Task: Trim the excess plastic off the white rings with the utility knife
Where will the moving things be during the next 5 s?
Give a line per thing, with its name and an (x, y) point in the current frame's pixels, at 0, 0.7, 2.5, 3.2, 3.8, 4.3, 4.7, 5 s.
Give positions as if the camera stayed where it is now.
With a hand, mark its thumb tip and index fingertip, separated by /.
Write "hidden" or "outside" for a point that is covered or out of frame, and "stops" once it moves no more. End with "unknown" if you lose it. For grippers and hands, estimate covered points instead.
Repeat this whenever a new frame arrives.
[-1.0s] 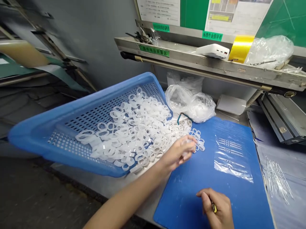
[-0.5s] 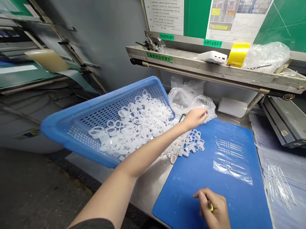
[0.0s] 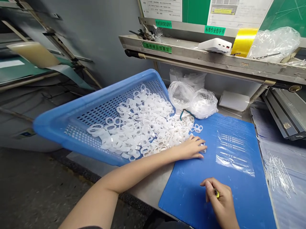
yellow-handled cutter: (217, 193) (218, 194) (221, 192) (215, 182) (207, 187) (204, 185) (205, 185) (206, 187)
white plastic ring: hidden hidden hidden hidden (184, 162) (191, 171) (193, 173) (193, 175)
left hand: (205, 144)/(207, 138) (197, 134)/(196, 132) (149, 178)/(151, 171) (177, 160)/(180, 151) (182, 162)/(185, 157) (190, 177)/(191, 165) (192, 178)/(195, 168) (192, 180)/(196, 168)
right hand: (205, 180)/(199, 190) (206, 181)/(199, 190) (210, 180)/(207, 187) (205, 175)/(202, 182) (197, 178)/(192, 182) (195, 173)/(193, 180) (197, 172)/(194, 179) (198, 176)/(194, 182)

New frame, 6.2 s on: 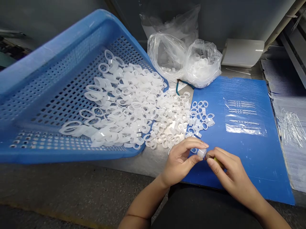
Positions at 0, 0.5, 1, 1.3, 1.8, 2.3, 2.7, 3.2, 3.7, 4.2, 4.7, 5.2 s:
yellow-handled cutter: (214, 159) (214, 157) (222, 158) (230, 172) (224, 156) (223, 164) (223, 162) (213, 166) (217, 153) (211, 153) (216, 161) (219, 161)
white plastic ring: (202, 153) (201, 153) (199, 145) (197, 145) (202, 148) (202, 152) (204, 154) (205, 155) (179, 141) (180, 147) (182, 152) (183, 154)
white plastic ring: hidden hidden hidden hidden hidden hidden hidden hidden hidden (197, 145) (199, 153) (201, 155)
left hand: (203, 156)/(208, 149) (203, 156)/(205, 148) (200, 148)/(201, 141) (200, 148)/(200, 140) (203, 150)/(205, 142) (198, 152)/(204, 149) (198, 153)/(207, 150) (191, 146)/(201, 144) (185, 141)/(187, 139) (185, 138)/(189, 139) (199, 151)/(201, 148) (199, 154)/(199, 153)
right hand: (208, 159)/(206, 166) (207, 155)/(205, 160) (209, 152)/(207, 150) (214, 162)/(212, 176) (210, 149)/(205, 143) (206, 157)/(202, 156) (206, 156)/(202, 157) (204, 160)/(201, 159) (199, 151)/(197, 151) (199, 148)/(199, 153) (201, 153)/(199, 157) (206, 152)/(201, 158)

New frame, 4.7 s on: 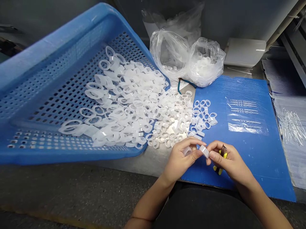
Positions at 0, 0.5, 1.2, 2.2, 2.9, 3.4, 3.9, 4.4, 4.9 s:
yellow-handled cutter: (222, 159) (225, 160) (226, 159) (225, 150) (231, 157) (232, 166) (232, 166) (233, 168) (230, 168)
white plastic ring: (187, 151) (189, 153) (188, 153) (190, 142) (196, 147) (197, 145) (198, 147) (200, 148) (197, 148)
white plastic ring: (204, 151) (207, 154) (206, 154) (205, 140) (212, 144) (212, 145) (212, 146) (212, 148) (210, 147)
left hand: (205, 149)/(206, 147) (206, 152)/(204, 152) (205, 152)/(205, 152) (201, 140)/(200, 135) (212, 143)/(217, 142) (212, 143)/(217, 137) (212, 149)/(217, 141) (212, 150)/(217, 145) (210, 146)/(213, 143)
right hand: (207, 151)/(204, 156) (211, 150)/(207, 157) (209, 152)/(206, 154) (208, 146)/(209, 143) (213, 150)/(213, 149) (216, 152)/(211, 150) (217, 153)/(210, 153) (217, 156)/(211, 154) (217, 157)/(211, 159)

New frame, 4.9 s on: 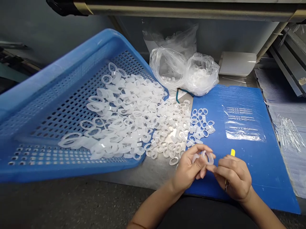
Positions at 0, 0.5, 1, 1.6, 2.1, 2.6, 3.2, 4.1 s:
yellow-handled cutter: (228, 179) (217, 160) (224, 178) (236, 175) (232, 182) (222, 176) (220, 162) (239, 141)
white plastic ring: hidden (192, 158) (202, 162) (206, 159) (207, 161) (203, 162) (202, 154) (192, 146)
left hand: (207, 156)/(211, 153) (180, 147)/(179, 148) (205, 167)/(211, 157) (203, 159)/(207, 154) (204, 158)/(211, 153) (201, 158)/(205, 157) (199, 153)/(205, 151) (192, 143)/(197, 142)
right hand: (214, 167)/(209, 170) (199, 158)/(196, 163) (206, 168)/(204, 172) (219, 162)/(215, 164) (214, 168)/(209, 168) (210, 165)/(211, 171) (205, 156)/(205, 159) (218, 133)/(218, 131)

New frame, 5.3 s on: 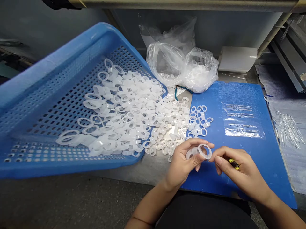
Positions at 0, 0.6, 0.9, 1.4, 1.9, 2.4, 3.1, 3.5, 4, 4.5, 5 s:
yellow-handled cutter: (234, 164) (229, 160) (228, 160) (233, 175) (231, 176) (228, 177) (223, 176) (221, 178) (219, 180) (223, 178) (225, 174)
white plastic ring: (205, 151) (205, 152) (204, 153) (206, 160) (206, 160) (207, 157) (207, 153) (205, 155) (204, 153) (203, 155) (205, 158)
left hand: (206, 154)/(208, 144) (206, 155)/(206, 145) (206, 156)/(207, 146) (209, 164)/(214, 153) (206, 161)/(211, 154) (203, 158)/(208, 155) (201, 157)/(207, 153) (200, 158)/(204, 156) (199, 158)/(203, 158) (198, 158)/(202, 157) (202, 159)/(206, 156)
right hand: (214, 157)/(212, 169) (211, 153)/(209, 163) (208, 158)/(209, 160) (211, 163)/(211, 171) (211, 165)/(209, 168) (207, 165)/(205, 167) (205, 160)/(205, 166) (205, 162)/(207, 170) (205, 163)/(199, 165) (205, 163)/(204, 167) (206, 163)/(204, 168)

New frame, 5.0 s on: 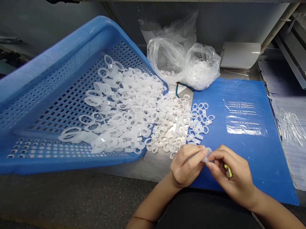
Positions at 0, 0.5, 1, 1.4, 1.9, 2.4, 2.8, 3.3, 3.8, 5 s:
yellow-handled cutter: (228, 170) (228, 150) (226, 151) (218, 164) (229, 136) (225, 165) (227, 157) (221, 156) (226, 148) (222, 155)
white plastic ring: (207, 155) (206, 147) (204, 146) (200, 145) (190, 144) hidden hidden hidden hidden hidden
white plastic ring: (206, 130) (206, 130) (206, 130) (206, 130) (207, 129) (203, 149) (202, 150) (204, 151) (203, 146) (202, 146)
left hand: (204, 155)/(208, 152) (206, 149)/(210, 141) (207, 150)/(209, 141) (198, 138)/(203, 138) (195, 139)/(191, 138) (204, 155)/(205, 144) (202, 154)/(200, 148) (203, 153)/(205, 148) (206, 152)/(206, 143) (203, 149)/(203, 149)
right hand: (208, 160)/(207, 165) (211, 146)/(215, 151) (212, 142)/(212, 152) (206, 153)/(202, 150) (209, 135)/(207, 135) (208, 156)/(205, 158) (208, 153)/(207, 153) (210, 148)/(208, 152) (209, 145)/(207, 147) (207, 143)/(205, 146)

